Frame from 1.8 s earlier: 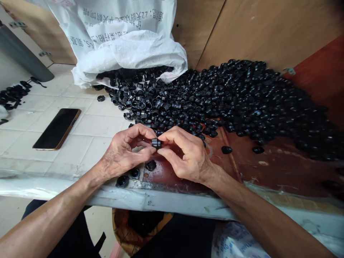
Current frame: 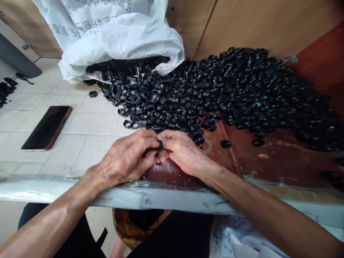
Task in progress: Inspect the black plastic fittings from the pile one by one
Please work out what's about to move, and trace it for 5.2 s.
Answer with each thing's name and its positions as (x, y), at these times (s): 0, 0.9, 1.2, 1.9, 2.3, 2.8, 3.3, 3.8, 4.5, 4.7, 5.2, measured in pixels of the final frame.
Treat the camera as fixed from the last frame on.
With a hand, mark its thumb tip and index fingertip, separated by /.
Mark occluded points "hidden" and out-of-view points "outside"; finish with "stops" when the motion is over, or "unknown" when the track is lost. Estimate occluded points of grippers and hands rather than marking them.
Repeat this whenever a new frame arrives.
handful of black plastic fittings: (133, 176) (143, 179) (131, 203) hidden hidden hidden hidden hidden hidden hidden hidden
black plastic fitting: hidden hidden hidden hidden hidden hidden hidden hidden (161, 155) (160, 173) (156, 144)
left hand: (154, 156)/(159, 150) (152, 168)/(148, 165) (145, 188)/(140, 185) (142, 194)/(143, 197) (138, 139)/(135, 129) (132, 133)/(133, 116) (143, 128)/(141, 115) (129, 134)/(133, 138) (142, 149)/(143, 152) (142, 147)/(144, 150) (140, 148)/(143, 140)
right hand: (153, 136)/(158, 147) (155, 184)/(152, 182) (151, 209)/(149, 206) (179, 117)/(190, 108) (158, 130)/(159, 116) (161, 128)/(161, 122) (163, 130)/(161, 130) (163, 147)/(158, 145) (168, 140)/(172, 143) (159, 171)/(161, 166) (159, 148)/(152, 144)

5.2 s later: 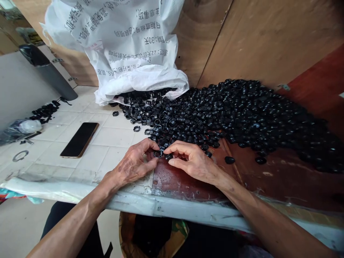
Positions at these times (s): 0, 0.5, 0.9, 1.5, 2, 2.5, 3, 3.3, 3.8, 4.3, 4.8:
left hand: (155, 159)/(158, 152) (159, 164)/(162, 153) (159, 164)/(161, 151) (162, 162)/(164, 155) (164, 162)/(163, 155) (164, 160)/(163, 154) (165, 160)/(163, 153) (167, 160)/(163, 153) (165, 161)/(164, 153) (164, 161)/(164, 154) (162, 158)/(162, 152)
right hand: (171, 160)/(165, 156) (170, 160)/(167, 153) (168, 159)/(165, 156) (166, 158)/(167, 151) (168, 156)/(170, 156) (168, 157)/(168, 154) (168, 156)/(169, 157) (169, 156)/(169, 158) (169, 154)/(169, 145) (171, 154)/(171, 163) (167, 160)/(166, 154)

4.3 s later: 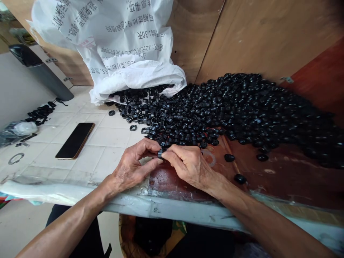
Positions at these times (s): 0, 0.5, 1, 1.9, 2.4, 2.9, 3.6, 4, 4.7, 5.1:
black plastic fitting: (160, 153) (160, 152) (160, 151) (152, 151) (129, 188) (107, 209) (112, 187) (109, 185) (99, 194) (99, 194)
left hand: (160, 161)/(159, 154) (158, 158)/(157, 152) (159, 159)/(158, 150) (153, 155)/(155, 149) (134, 195)/(146, 187) (111, 212)/(121, 202) (116, 191)/(123, 183) (109, 188)/(116, 181) (141, 152)/(144, 146) (142, 158)/(145, 152)
right hand: (166, 153)/(167, 163) (163, 160)/(162, 154) (166, 153)/(169, 160) (160, 150)/(157, 148) (140, 181)/(144, 190) (113, 201)/(124, 210) (117, 187)/(124, 188) (111, 184)/(120, 186) (168, 160)/(167, 151) (161, 160)/(160, 155)

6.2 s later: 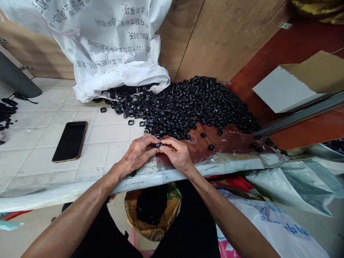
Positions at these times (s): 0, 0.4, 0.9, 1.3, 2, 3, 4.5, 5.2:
left hand: (157, 149)/(161, 144) (160, 150)/(163, 145) (160, 150)/(160, 147) (158, 148)/(158, 144) (158, 148)/(158, 143) (158, 151)/(161, 149) (154, 143)/(158, 143) (156, 147)/(161, 142)
right hand: (161, 147)/(160, 144) (162, 144)/(161, 150) (165, 144)/(165, 153) (164, 146)/(161, 145) (163, 146)/(162, 146) (160, 147)/(162, 151) (168, 143)/(168, 139) (168, 145)/(166, 138)

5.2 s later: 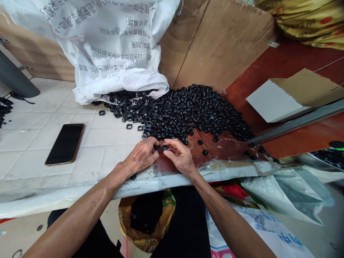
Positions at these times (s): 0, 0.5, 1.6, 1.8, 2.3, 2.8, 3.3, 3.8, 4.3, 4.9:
black plastic fitting: (165, 148) (163, 148) (164, 147) (164, 148) (164, 148) (163, 145) (165, 151) (165, 154) (150, 168) (146, 171)
left hand: (154, 152)/(159, 148) (160, 153)/(163, 146) (162, 152)/(166, 148) (162, 152)/(166, 148) (163, 152)/(165, 148) (162, 149)/(164, 146) (164, 154)/(166, 151) (166, 160)/(166, 155) (151, 174)/(151, 168) (142, 176)/(148, 170)
right hand: (166, 151)/(164, 143) (167, 151)/(165, 147) (167, 149)/(169, 142) (168, 148)/(166, 147) (170, 147)/(166, 148) (168, 149)/(170, 156) (170, 149)/(167, 151) (169, 158)/(165, 154) (156, 175)/(154, 170) (149, 174)/(149, 171)

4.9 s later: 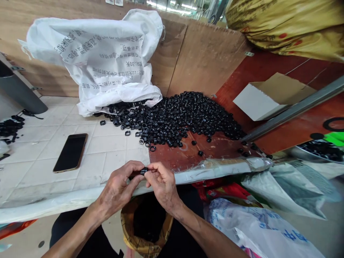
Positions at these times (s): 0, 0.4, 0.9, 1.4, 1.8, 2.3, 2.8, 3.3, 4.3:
black plastic fitting: hidden hidden (174, 144) (162, 150) (153, 149) stops
left hand: (140, 174)/(145, 169) (136, 176)/(143, 171) (145, 153)/(145, 152) (148, 154)/(152, 151) (148, 151)/(152, 146) (151, 151)/(156, 146) (152, 153)/(157, 149) stops
right hand: (146, 172)/(147, 171) (141, 167)/(143, 174) (174, 148)/(175, 142) (161, 153)/(161, 149) (155, 152)/(153, 149) (156, 150)/(155, 147) (158, 147)/(158, 153) (159, 148)/(157, 153) (156, 151)/(157, 152)

